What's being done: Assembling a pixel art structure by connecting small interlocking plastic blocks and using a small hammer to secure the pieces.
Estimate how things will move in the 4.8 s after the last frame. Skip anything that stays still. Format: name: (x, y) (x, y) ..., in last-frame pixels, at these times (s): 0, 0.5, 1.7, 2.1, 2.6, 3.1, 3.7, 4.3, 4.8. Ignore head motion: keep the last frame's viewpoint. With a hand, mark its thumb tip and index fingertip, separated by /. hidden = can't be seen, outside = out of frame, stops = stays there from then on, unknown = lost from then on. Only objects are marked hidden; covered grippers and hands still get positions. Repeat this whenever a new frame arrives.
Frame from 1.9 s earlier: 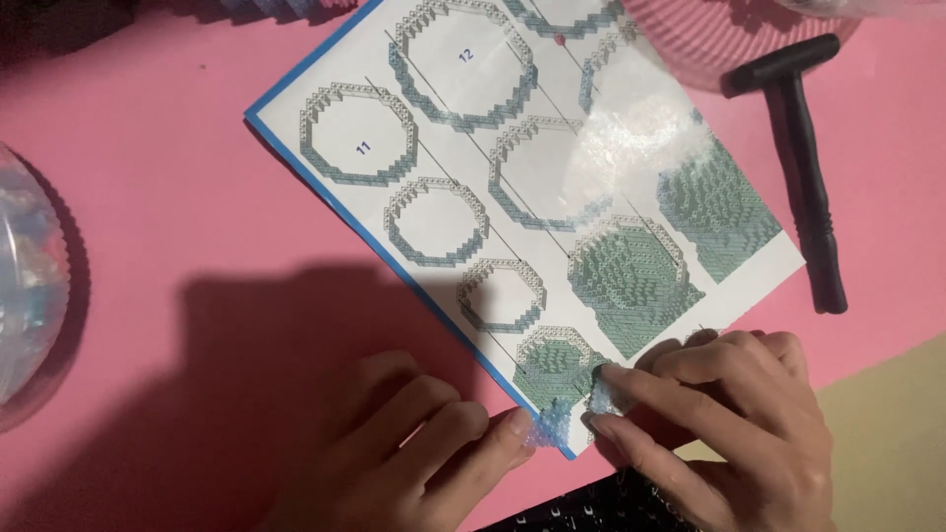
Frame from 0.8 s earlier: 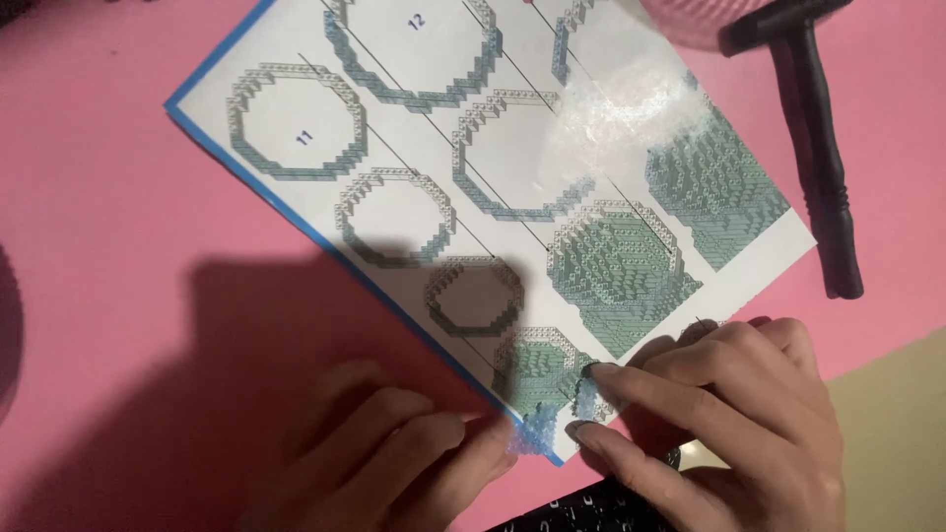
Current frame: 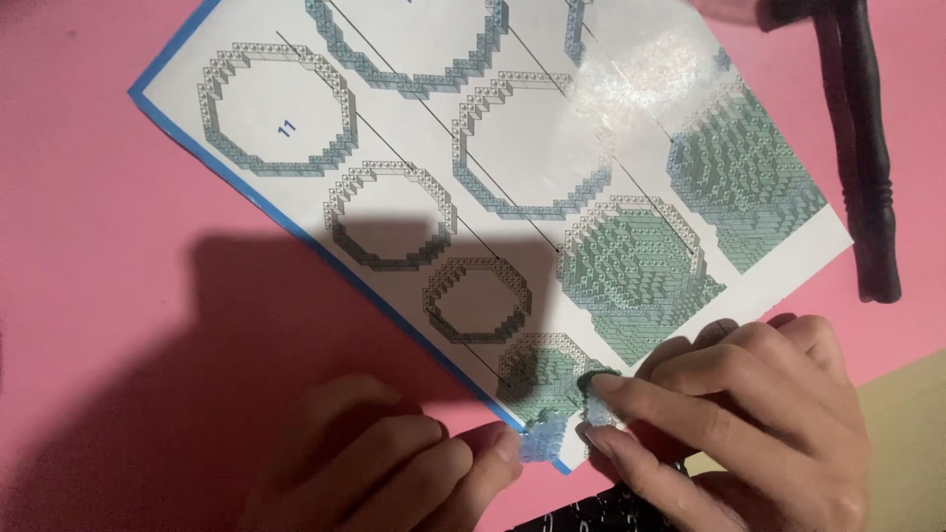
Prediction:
small black hammer: (862, 124) (862, 124) (862, 124) (862, 124) (862, 124) (862, 124) (862, 124) (862, 124) (883, 91)
translucent blue stepped block assembly: (541, 439) (543, 439) (540, 447) (542, 453) (535, 455) (534, 454) (536, 456) (543, 455) (547, 470)
translucent blue block strip: (597, 408) (602, 404) (591, 425) (573, 439) (571, 437) (570, 436) (570, 436) hidden hidden
left hand: (482, 428)/(511, 434) (480, 427)/(515, 426) (486, 454)/(508, 441) (491, 465)/(496, 448) (494, 474)/(496, 454) (502, 451)/(486, 461) (502, 458)/(485, 460) (514, 460)/(492, 451) (524, 461)/(494, 477)
right hand: (581, 420)/(597, 391) (580, 418)/(603, 381) (571, 441)/(599, 415) (563, 460)/(579, 424) (563, 453)/(586, 425) (565, 453)/(584, 423) (560, 453)/(582, 426) (556, 476)/(593, 405) (900, 195)/outside

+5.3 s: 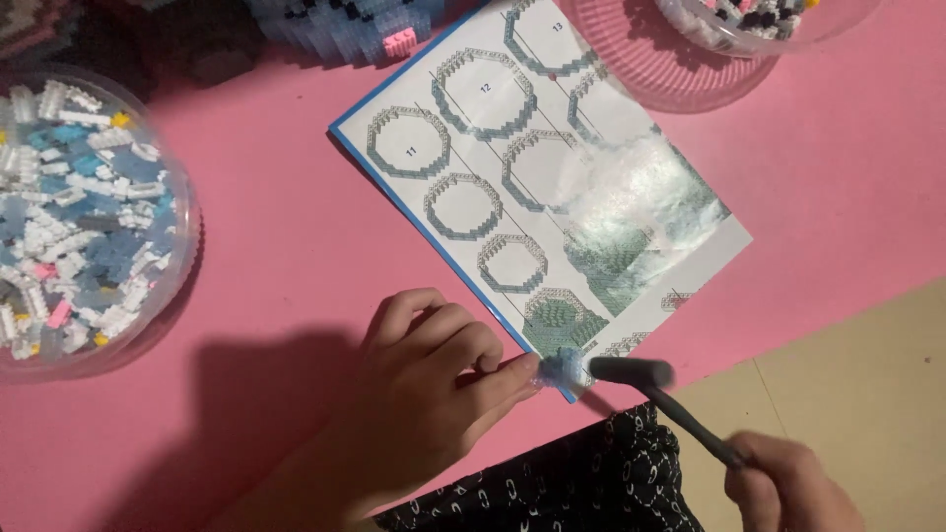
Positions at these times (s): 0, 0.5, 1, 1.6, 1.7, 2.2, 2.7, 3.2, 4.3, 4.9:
small black hammer: (692, 424) (687, 419) (654, 385) (786, 223) (790, 200) (776, 238) stops
translucent blue stepped block assembly: (559, 368) (556, 374) (557, 382) (561, 397) (555, 382) (544, 351) (545, 349) (541, 354) (485, 381) (483, 390)
tiny translucent block: hidden hidden hidden hidden hidden hidden hidden hidden (524, 392) (503, 396)
left hand: (542, 376)/(528, 367) (530, 371)/(529, 371) (540, 378)/(532, 378) (510, 394)/(517, 395) (520, 379)/(506, 389) (511, 338)/(493, 372) (519, 353)/(509, 356) (499, 340)/(510, 353) (505, 390)/(492, 343) (488, 374)/(483, 342)
right hand: (754, 476)/(724, 463) (717, 462)/(690, 444) (718, 434)/(697, 426) (841, 284)/(831, 271) (844, 248)/(851, 236) outside outside outside (532, 427)/(530, 372) (516, 415)/(514, 387)

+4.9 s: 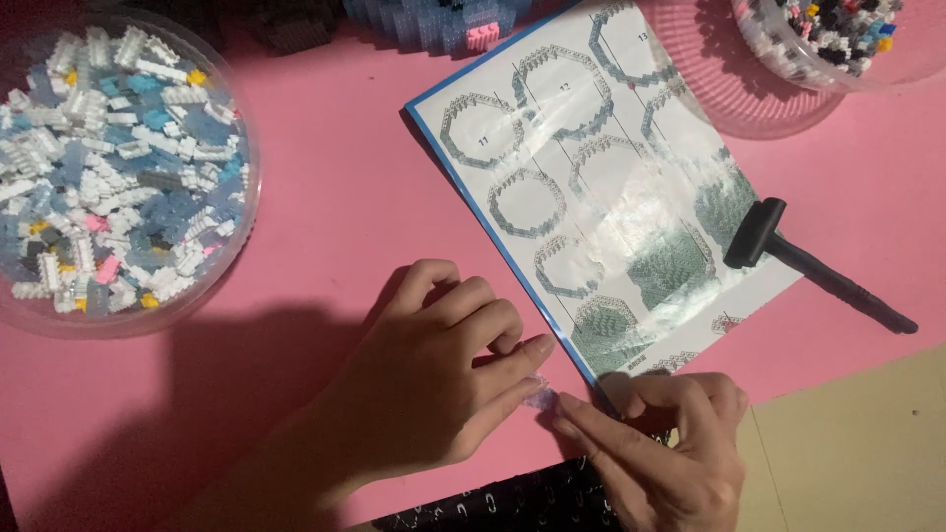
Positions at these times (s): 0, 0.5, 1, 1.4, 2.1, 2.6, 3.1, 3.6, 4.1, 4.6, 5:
translucent blue stepped block assembly: (538, 395) (532, 388) (532, 389) (524, 358) (537, 370) (536, 369) (535, 366) (535, 366) (537, 366) (543, 379) (536, 374)
tiny translucent block: (551, 402) (562, 409) (559, 405) (557, 408) (563, 395) (558, 378) (557, 379) (557, 378) (555, 372) hidden hidden
left hand: (543, 379)/(540, 345) (552, 392)/(541, 349) (560, 410)/(542, 346) (559, 366)/(535, 332) (543, 330)/(519, 354) (539, 332)/(541, 337) (538, 331)/(540, 334) (545, 337)/(520, 340) (542, 337)/(540, 333) (545, 354)/(535, 336) (487, 377)/(524, 341)
right hand: (562, 423)/(566, 394) (556, 426)/(566, 392) (557, 422)/(560, 394) (558, 423)/(561, 396) (564, 407)/(564, 387) (564, 387)/(562, 361) (563, 389)/(563, 364) (562, 387)/(561, 365) (579, 373)/(565, 365) (805, 314)/(830, 323) (827, 306)/(848, 305)

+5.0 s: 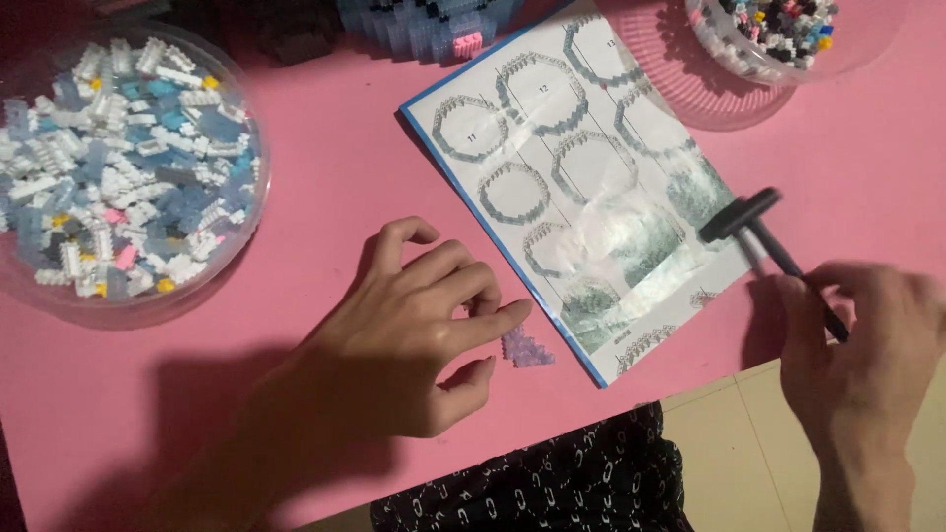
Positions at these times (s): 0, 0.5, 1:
small black hammer: (785, 262) (621, 408) (770, 261)
translucent blue stepped block assembly: (525, 349) (521, 347) (518, 371)
left hand: (480, 355)/(513, 319) (475, 351)/(516, 318) (511, 380)/(511, 351)
right hand: (789, 283)/(807, 282) (653, 430)/(642, 427) (778, 283)/(787, 288)

